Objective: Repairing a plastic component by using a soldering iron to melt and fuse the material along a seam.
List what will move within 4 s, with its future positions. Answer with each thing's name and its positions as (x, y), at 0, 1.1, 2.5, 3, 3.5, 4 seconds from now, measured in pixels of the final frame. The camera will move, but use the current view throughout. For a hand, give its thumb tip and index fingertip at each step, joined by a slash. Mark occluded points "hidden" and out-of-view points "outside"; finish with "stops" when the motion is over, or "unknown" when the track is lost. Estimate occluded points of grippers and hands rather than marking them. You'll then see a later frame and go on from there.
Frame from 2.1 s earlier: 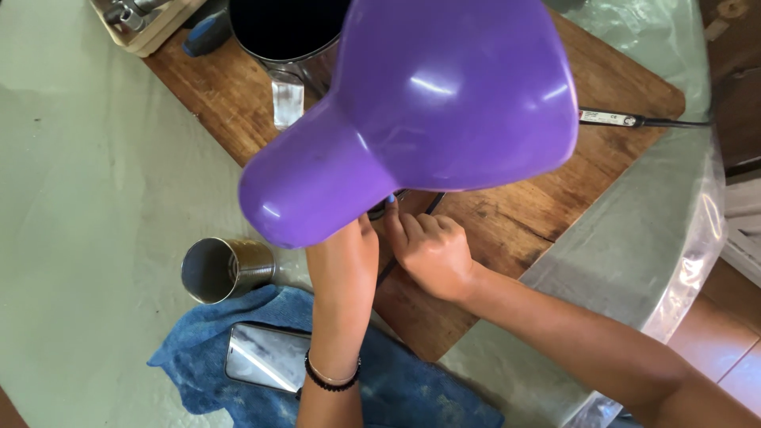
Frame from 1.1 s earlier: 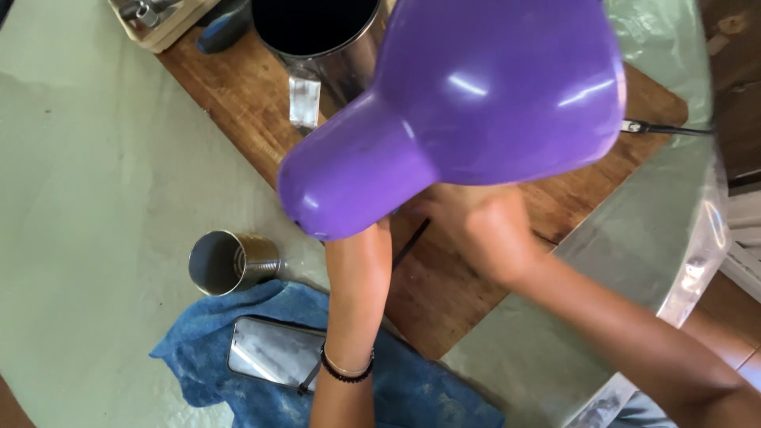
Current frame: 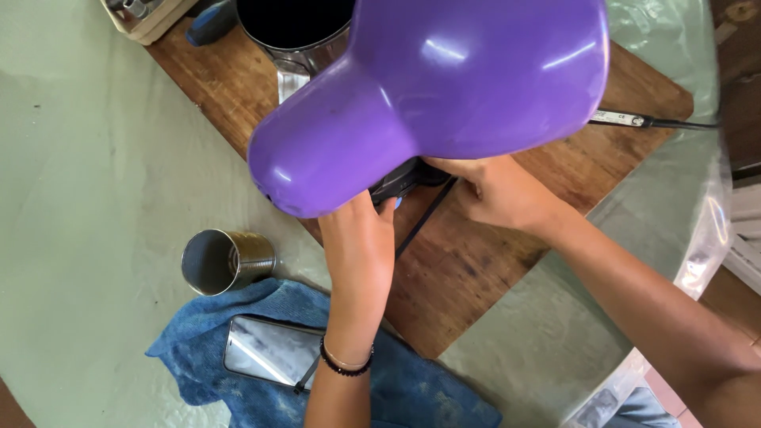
purple desk lamp with black base: (430, 93) (432, 99) (419, 88) (409, 80) (402, 98) (408, 93)
left hand: (390, 202)/(356, 162) (395, 196)/(357, 180) (393, 201)/(341, 172) (384, 196)/(340, 159) (381, 196)/(336, 167) (381, 197)/(336, 165)
right hand: (462, 186)/(418, 153) (433, 201)/(414, 159) (446, 206)/(417, 157) (450, 204)/(420, 156) (433, 200)/(421, 163) (410, 192)/(420, 164)

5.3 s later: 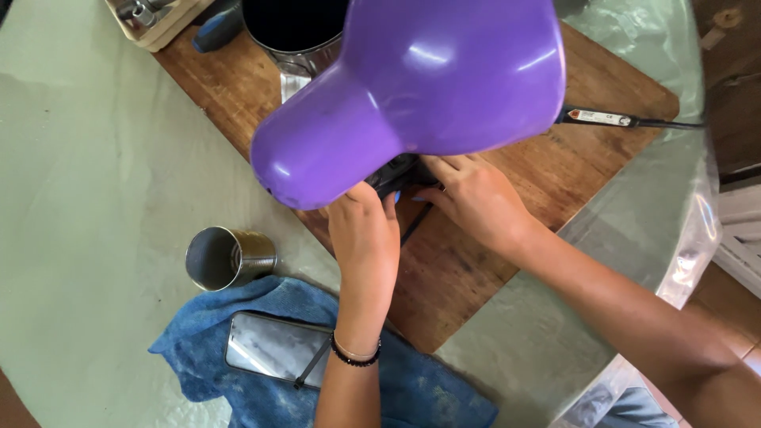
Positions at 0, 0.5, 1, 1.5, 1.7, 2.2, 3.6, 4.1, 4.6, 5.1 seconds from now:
purple desk lamp with black base: (410, 93) (419, 89) (421, 88) stops
black zip tie: (407, 235) (407, 235) (420, 233) (417, 214) (412, 215) (393, 215) (394, 215) (394, 213) (393, 208) (389, 207)
left hand: (387, 201)/(342, 173) (390, 201)/(344, 174) (393, 204)/(343, 171) (426, 218)/(351, 178) (419, 228)/(355, 176) (401, 218)/(340, 166) (388, 201)/(341, 166) (389, 199)/(339, 167) (401, 212)/(338, 164) (397, 209)/(336, 164)
right hand: (420, 195)/(420, 153) (415, 270)/(418, 276) (405, 261)/(410, 268) (390, 286)/(397, 285) (394, 282)/(402, 282) (381, 290)/(393, 292) (387, 301)/(396, 302) (384, 297)/(396, 297) stops

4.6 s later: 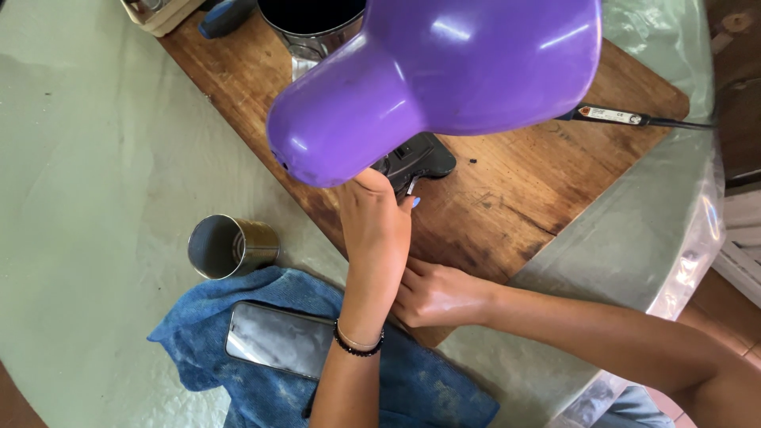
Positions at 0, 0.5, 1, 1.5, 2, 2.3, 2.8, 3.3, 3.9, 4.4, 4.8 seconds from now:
purple desk lamp with black base: (434, 74) (434, 73) (436, 72) (448, 76) (448, 73) (453, 71) (469, 84) stops
black zip tie: (408, 193) (402, 193) (322, 364) (324, 361) (325, 356) (324, 358) (325, 356) (327, 351) (326, 349) stops
soldering iron with blue handle: (577, 113) (577, 113) (577, 113) (577, 113) (621, 71) (626, 18) (452, 150) (453, 151) (485, 148) stops
left hand: (406, 204)/(346, 154) (402, 201)/(343, 153) (397, 203)/(351, 160) (406, 196)/(357, 156) (403, 197)/(354, 157) (402, 194)/(352, 147) (405, 203)/(369, 166) (405, 201)/(375, 170) (408, 197)/(377, 163) stops
right hand: (391, 287)/(403, 293) (390, 285)/(400, 289) (460, 251)/(447, 249) (630, 137)/(599, 139) (651, 60)/(648, 72) (648, 23)/outside (556, 105)/(536, 68) (535, 135)/(538, 96) (520, 142)/(526, 111) stops

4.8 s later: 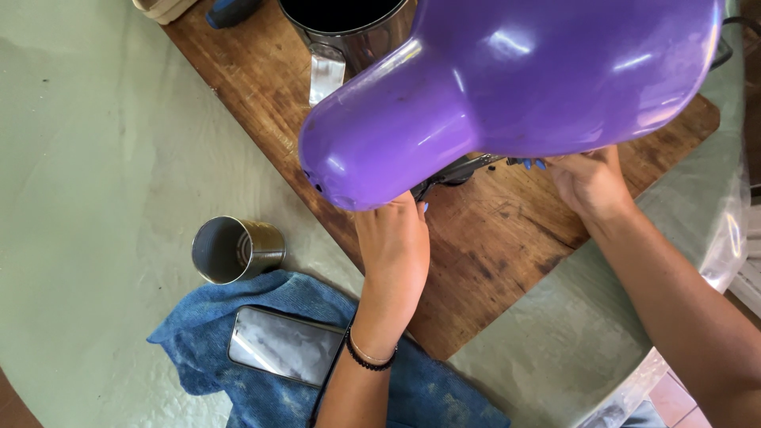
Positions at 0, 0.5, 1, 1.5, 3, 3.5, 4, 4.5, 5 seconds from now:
black zip tie: (339, 354) (339, 352) (341, 345) (343, 337) (351, 307) (354, 298) (354, 294) (353, 289) (353, 287)
left hand: (422, 203)/(394, 168) (422, 202)/(389, 165) (422, 202)/(387, 165) (422, 201)/(385, 155) (421, 200)/(387, 159) (423, 196)/(382, 155) (422, 195)/(381, 157) (422, 193)/(377, 158) (419, 192)/(375, 159)
right hand: (541, 149)/(551, 116) (541, 152)/(556, 103) (549, 149)/(559, 121) (545, 149)/(553, 116) (546, 147)/(557, 123) (540, 145)/(553, 104) (545, 146)/(556, 117) (539, 144)/(552, 119) (543, 146)/(569, 95)

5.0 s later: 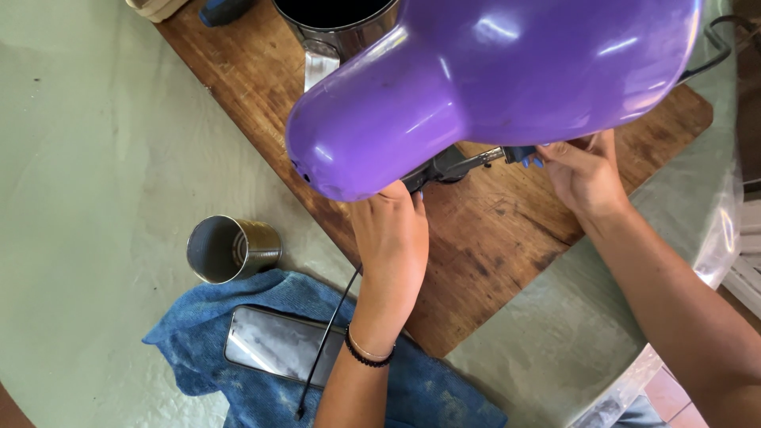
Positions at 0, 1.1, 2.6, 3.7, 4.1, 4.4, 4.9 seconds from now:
right hand: (539, 144)/(565, 93) (537, 142)/(549, 115) (533, 140)/(545, 121) (532, 138)/(538, 123) (533, 140)/(542, 114) (532, 139)/(539, 118) (533, 141)/(536, 107)

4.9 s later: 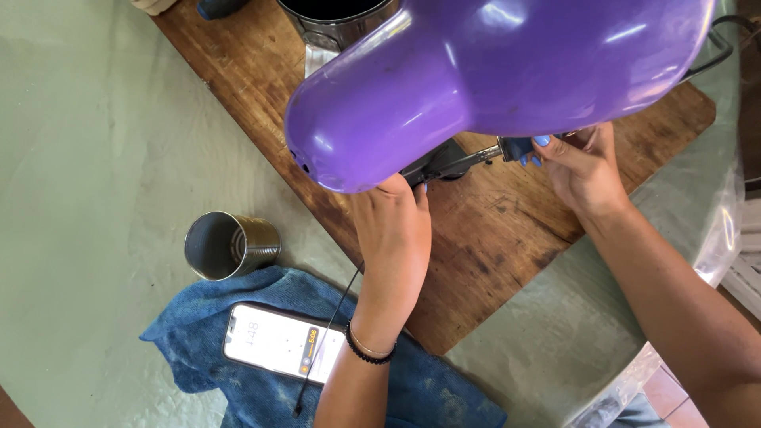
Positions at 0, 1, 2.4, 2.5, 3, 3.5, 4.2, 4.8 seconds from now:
left hand: (419, 183)/(375, 155) (420, 184)/(372, 154) (418, 184)/(373, 153) (418, 184)/(373, 153) (417, 184)/(372, 153) (418, 183)/(370, 151) (412, 189)/(359, 154) (414, 189)/(358, 152)
right hand: (535, 138)/(540, 103) (536, 137)/(547, 119) (533, 138)/(537, 119) (534, 137)/(538, 108) (534, 139)/(539, 130) (535, 137)/(541, 120) (534, 138)/(538, 116) (541, 137)/(549, 105)

